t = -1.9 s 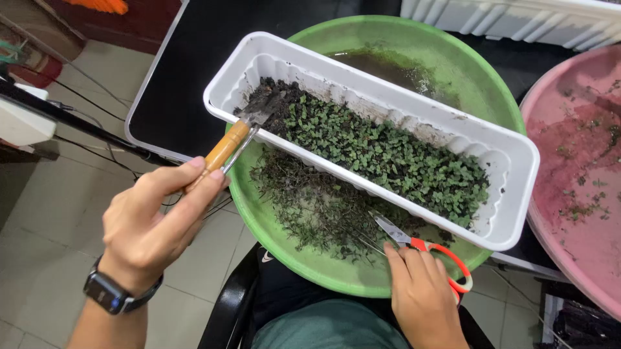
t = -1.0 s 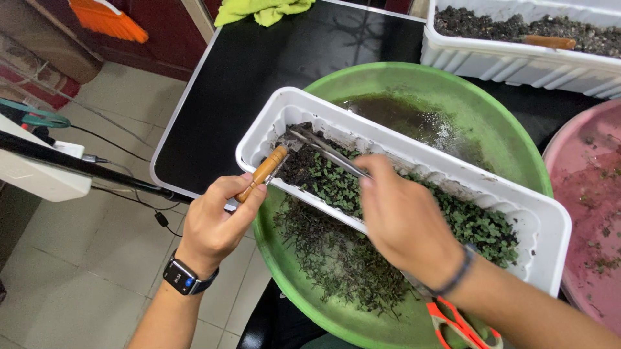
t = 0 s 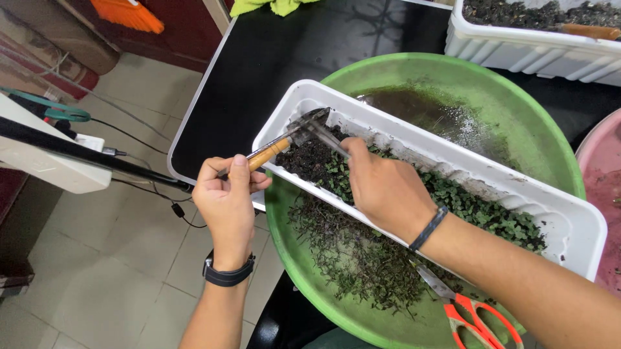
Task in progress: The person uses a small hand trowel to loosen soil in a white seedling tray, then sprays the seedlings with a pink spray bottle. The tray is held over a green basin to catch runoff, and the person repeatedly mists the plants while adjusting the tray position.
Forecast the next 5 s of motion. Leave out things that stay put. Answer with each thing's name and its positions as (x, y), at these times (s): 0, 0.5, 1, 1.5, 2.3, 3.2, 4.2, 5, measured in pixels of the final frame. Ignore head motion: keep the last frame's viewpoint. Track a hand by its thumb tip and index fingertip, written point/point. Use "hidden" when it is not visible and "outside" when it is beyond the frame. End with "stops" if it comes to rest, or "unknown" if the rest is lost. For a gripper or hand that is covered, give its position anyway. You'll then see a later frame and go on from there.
small wooden-handled trowel: (275, 148) (265, 148) (279, 144) (279, 146) (355, 288) (402, 319) hidden hidden
metal tweezers: (331, 141) (347, 132) (332, 138) (342, 134) (420, 319) (419, 335) stops
left hand: (238, 158)/(240, 165) (231, 161)/(235, 168) (262, 161)/(258, 169) (268, 165)/(262, 177) (344, 339)/(347, 330) (427, 330)/(427, 310) (392, 226)/(381, 224) (443, 263)/(443, 244)
right hand: (356, 161)/(345, 150) (370, 154)/(365, 148) (362, 152)/(347, 158) (376, 149)/(356, 150) outside/(441, 330) outside outside outside

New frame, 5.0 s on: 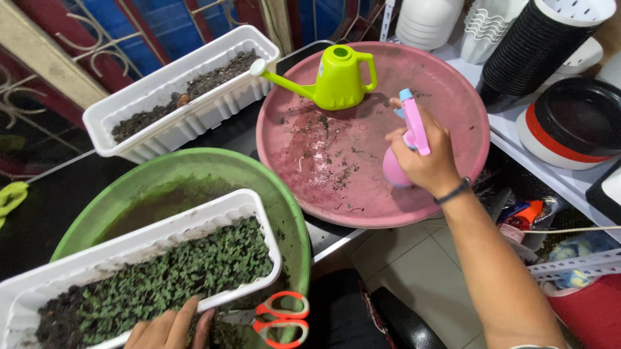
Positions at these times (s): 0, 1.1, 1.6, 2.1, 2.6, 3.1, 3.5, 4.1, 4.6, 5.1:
pink spray bottle: (408, 145) (303, 287) outside outside outside outside (283, 263) (287, 241) (279, 241) (250, 261)
white tray of green seedlings: (138, 278) (138, 278) (138, 278) (138, 278) (138, 278) (138, 278) (134, 293) (134, 293) (125, 292) (121, 290)
left hand: (207, 311)/(195, 298) outside/(151, 331) outside/(229, 339) outside outside outside/(244, 344) (153, 324)/(136, 316) (149, 325)/(136, 321) (166, 316)/(150, 306) (247, 277)/(254, 261)
right hand: (401, 137)/(393, 106) (315, 276)/(296, 283) outside outside outside outside (312, 265)/(304, 271) (313, 251)/(309, 248) (306, 248)/(279, 248) (291, 272)/(258, 282)

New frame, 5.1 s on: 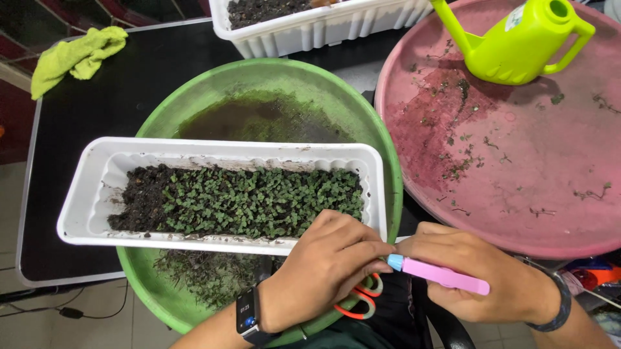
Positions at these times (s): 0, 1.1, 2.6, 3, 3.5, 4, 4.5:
pink spray bottle: (444, 279) (430, 266) (433, 233) (428, 232) (433, 225) (436, 246) (442, 245)
left hand: (388, 265)/(395, 248) (376, 258)/(374, 220) (245, 215)/(245, 209) stops
right hand: (421, 272)/(378, 263) (410, 269)/(378, 242) (427, 237)/(425, 236) (423, 235)/(418, 232) (428, 230)/(411, 218) (432, 248)/(409, 237) (434, 242)/(399, 226)

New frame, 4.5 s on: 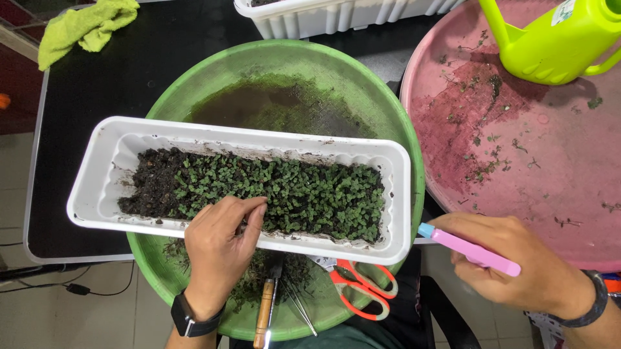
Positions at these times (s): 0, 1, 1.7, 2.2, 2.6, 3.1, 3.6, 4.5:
pink spray bottle: (474, 255) (439, 317) (321, 303) (219, 315) (224, 291) (223, 294) (198, 306) (134, 312)
white tray of green seedlings: (243, 192) (243, 192) (243, 192) (243, 192) (243, 192) (248, 198) (252, 200) (254, 198)
left hand: (264, 206)/(263, 203) (366, 284)/(381, 273) outside/(286, 247) (240, 320)/(230, 258) (239, 289)/(243, 247) (238, 293)/(251, 255) (223, 279)/(215, 297) (156, 260)/(137, 300)
right hand: (464, 251)/(428, 232) (426, 315)/(387, 283) (289, 313)/(290, 240) (307, 347)/(295, 252) (423, 217)/(424, 194) (390, 222)/(389, 199) (386, 220)/(383, 200) (386, 217)/(384, 198)

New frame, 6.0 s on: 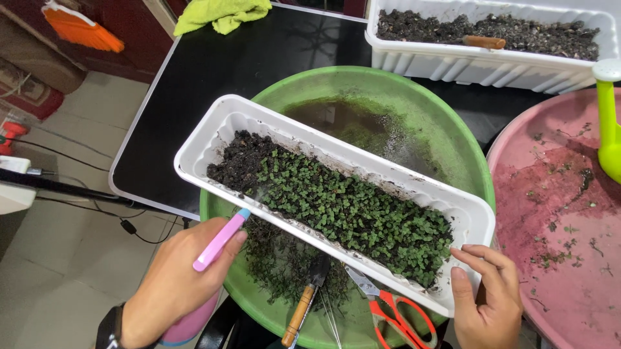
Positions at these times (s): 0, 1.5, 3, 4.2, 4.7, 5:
pink spray bottle: (206, 271) (416, 307) (287, 261) (436, 310) (447, 322) (447, 337)
left hand: (241, 235)/(222, 259) (220, 156)/(202, 137) (184, 151)/(186, 135) (185, 168)/(169, 151) (285, 240)/(259, 203) (303, 262)/(285, 228)
right hand: (459, 268)/(457, 251) (401, 318)/(375, 334) (266, 242)/(263, 232) (418, 308)/(398, 298) (428, 312)/(413, 344) (426, 329)/(418, 280)

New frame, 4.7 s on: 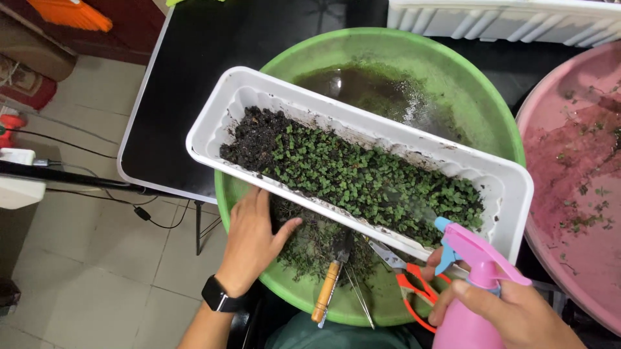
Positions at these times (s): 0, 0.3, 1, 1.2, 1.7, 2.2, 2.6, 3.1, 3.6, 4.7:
pink spray bottle: (475, 294) (476, 308) (572, 343) (575, 318) (573, 293) (548, 320) (525, 295) (494, 244) (471, 225) (429, 195)
left hand: (302, 220)/(271, 184) (322, 241)/(300, 208) (321, 248)/(300, 234) (322, 246)/(305, 217) (321, 249)/(314, 226) (333, 248)/(309, 254) (305, 236)/(299, 215) (309, 230)/(311, 202) (305, 220)/(310, 200) (301, 225)/(304, 206)
right hand: (455, 285)/(440, 316) (454, 302)/(442, 253) outside (564, 323)/(541, 307) (568, 307)/(537, 276) (540, 329)/(518, 307) (516, 304)/(512, 297) (497, 255)/(480, 245) (472, 238)/(474, 235) (384, 180)/(394, 175)

